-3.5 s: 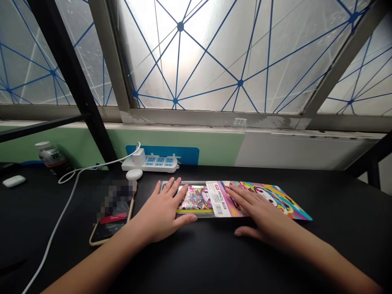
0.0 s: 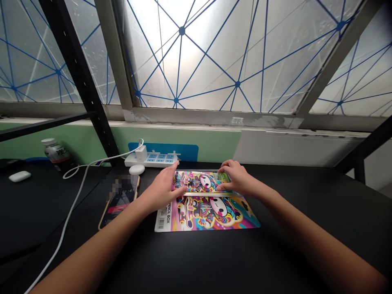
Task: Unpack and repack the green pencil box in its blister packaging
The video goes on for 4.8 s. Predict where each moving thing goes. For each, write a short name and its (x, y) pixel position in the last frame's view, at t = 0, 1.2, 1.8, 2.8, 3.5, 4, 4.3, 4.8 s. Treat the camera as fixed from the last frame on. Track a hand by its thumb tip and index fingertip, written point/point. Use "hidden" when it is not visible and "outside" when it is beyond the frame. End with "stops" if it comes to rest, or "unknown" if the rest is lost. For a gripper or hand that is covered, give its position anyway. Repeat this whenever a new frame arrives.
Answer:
green cartoon pencil box: (202, 181) (200, 232) (206, 232) (207, 225) (207, 230) (201, 224) (205, 223) (209, 232)
left hand: (185, 187)/(179, 161) (171, 260)/(173, 213) (169, 247)/(161, 198) (169, 234)/(170, 208) (171, 237)/(167, 207) (170, 242)/(162, 196) (170, 235)/(173, 207) (172, 242)/(167, 204)
right hand: (216, 188)/(218, 175) (242, 242)/(232, 236) (241, 233)/(233, 218) (244, 231)/(240, 211) (223, 213)/(221, 209) (201, 207)/(202, 208) (203, 206)/(204, 203) outside/(241, 238)

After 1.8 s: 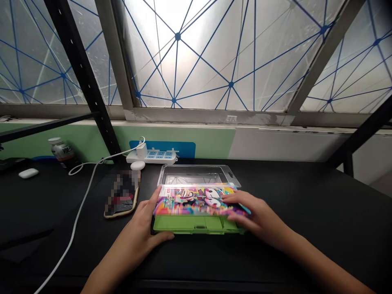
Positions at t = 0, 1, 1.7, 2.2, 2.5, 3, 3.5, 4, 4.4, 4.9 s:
green cartoon pencil box: (200, 216) (201, 210) (201, 214) (195, 210) (198, 208) (202, 215) (199, 208) (201, 209) (203, 163) (199, 175)
left hand: (168, 230)/(160, 188) (167, 219)/(168, 198) (169, 221)/(165, 197) (168, 225)/(161, 186) (167, 217)/(171, 196) (169, 225)/(166, 193) (155, 209)/(162, 194) (171, 226)/(163, 190) (190, 170)/(180, 151) (182, 180)/(173, 167)
right hand: (229, 215)/(224, 204) (233, 215)/(230, 198) (215, 200)/(214, 197) (196, 196)/(197, 197) (197, 193)/(198, 191) (245, 269)/(229, 220) (245, 217)/(238, 210) (239, 223)/(233, 197) (233, 172)/(231, 158) (221, 182)/(218, 170)

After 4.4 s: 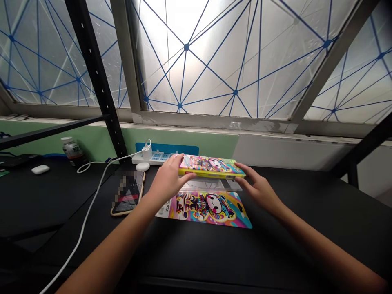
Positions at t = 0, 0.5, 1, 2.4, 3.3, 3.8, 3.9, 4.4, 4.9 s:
green cartoon pencil box: (207, 167) (202, 178) (200, 178) (192, 186) (195, 187) (197, 190) (198, 190) (200, 193) (209, 196)
colorful printed backing card: (203, 207) (203, 207) (209, 200) (252, 198) (267, 200) (273, 199) (274, 200) (265, 206) (259, 204)
clear plastic blister tray: (204, 184) (204, 184) (203, 178) (192, 185) (197, 187) (198, 190) (199, 190) (200, 193) (211, 195)
left hand: (195, 173)/(186, 155) (186, 182)/(177, 169) (200, 182)/(194, 171) (197, 181)/(190, 184) (198, 186)/(199, 179) unknown
right hand: (236, 177)/(234, 164) (224, 186)/(221, 174) (212, 222)/(205, 203) (241, 183)/(247, 190) (238, 184)/(241, 187) (242, 185)/(246, 186) (243, 185)/(247, 186) (233, 187)/(238, 190) (233, 189)/(238, 190)

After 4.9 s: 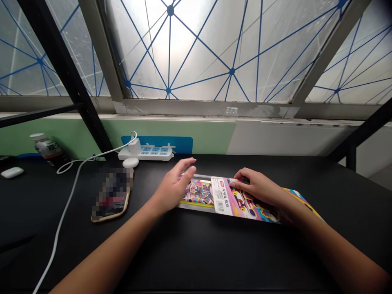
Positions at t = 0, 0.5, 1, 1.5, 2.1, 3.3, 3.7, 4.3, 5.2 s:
green cartoon pencil box: (203, 194) (203, 191) hidden hidden hidden (194, 179) (199, 185) (204, 186) (204, 183)
colorful printed backing card: (262, 202) (267, 200) (215, 192) (217, 192) (214, 192) (196, 188) (201, 202) (208, 205) (206, 176)
clear plastic blister tray: (205, 194) (203, 192) hidden hidden hidden (194, 177) (199, 187) (204, 188) (204, 184)
left hand: (194, 167)/(197, 160) (171, 157)/(178, 155) (163, 154)/(175, 154) (175, 173)/(171, 159) (175, 170)/(165, 155) (167, 153)/(170, 161) (194, 196)/(189, 176) (195, 201)/(197, 169) (193, 190)/(190, 180)
right hand: (230, 182)/(235, 183) (231, 180)/(234, 175) (186, 175)/(192, 173) (233, 174)/(234, 174) (226, 178)/(231, 179) (226, 186)/(235, 191) (223, 201)/(215, 190) (220, 190)/(217, 171) (221, 189)/(218, 180)

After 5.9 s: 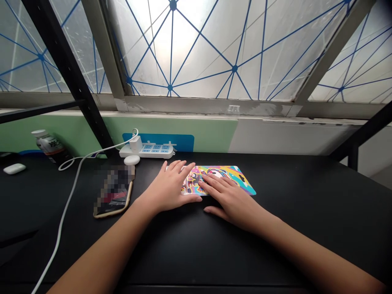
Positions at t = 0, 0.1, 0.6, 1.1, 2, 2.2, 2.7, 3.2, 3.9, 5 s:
green cartoon pencil box: hidden hidden hidden (190, 178) (189, 177) (188, 173) (195, 171) stops
colorful printed backing card: (207, 180) (207, 180) (228, 181) (241, 181) (271, 185) (282, 187) (215, 222) (202, 206) (201, 202) (200, 202)
clear plastic blister tray: hidden hidden hidden (182, 176) (183, 178) (184, 174) (195, 172) (198, 168) (198, 171) (198, 175)
left hand: (201, 199)/(196, 165) (201, 198)/(192, 164) (199, 197)/(190, 165) (206, 193)/(200, 166) (188, 179)/(184, 169) (186, 177)/(181, 166) (189, 174)/(190, 164) (192, 177)/(194, 170) (189, 176)/(192, 169) (188, 174)/(187, 164)
right hand: (207, 208)/(198, 183) (207, 210)/(198, 183) (237, 205)/(224, 182) (201, 211)/(196, 178) (244, 187)/(225, 175) (253, 180)/(236, 165) (175, 253)/(165, 230) (169, 230)/(162, 213) (170, 226)/(166, 206) (209, 180)/(211, 166)

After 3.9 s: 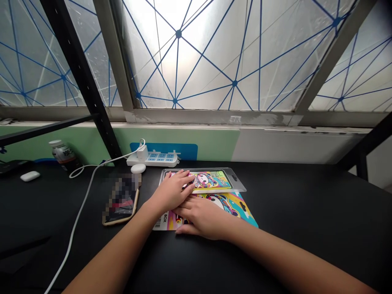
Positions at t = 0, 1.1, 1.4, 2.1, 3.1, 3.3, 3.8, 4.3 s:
green cartoon pencil box: (201, 180) (200, 182) (199, 181) (204, 177) (211, 221) (214, 225) (214, 220) (212, 219)
left hand: (193, 185)/(196, 178) (193, 183)/(191, 173) (188, 178)/(185, 165) (185, 182)/(181, 169) (175, 240)/(167, 197) (176, 243)/(167, 195) (179, 228)/(174, 204) (178, 221)/(173, 213)
right hand: (175, 235)/(171, 215) (213, 189)/(215, 175) (213, 189)/(217, 173) (223, 186)/(224, 177) (244, 239)/(234, 215) (239, 194)/(237, 192) (253, 236)/(243, 211) (242, 205)/(241, 199)

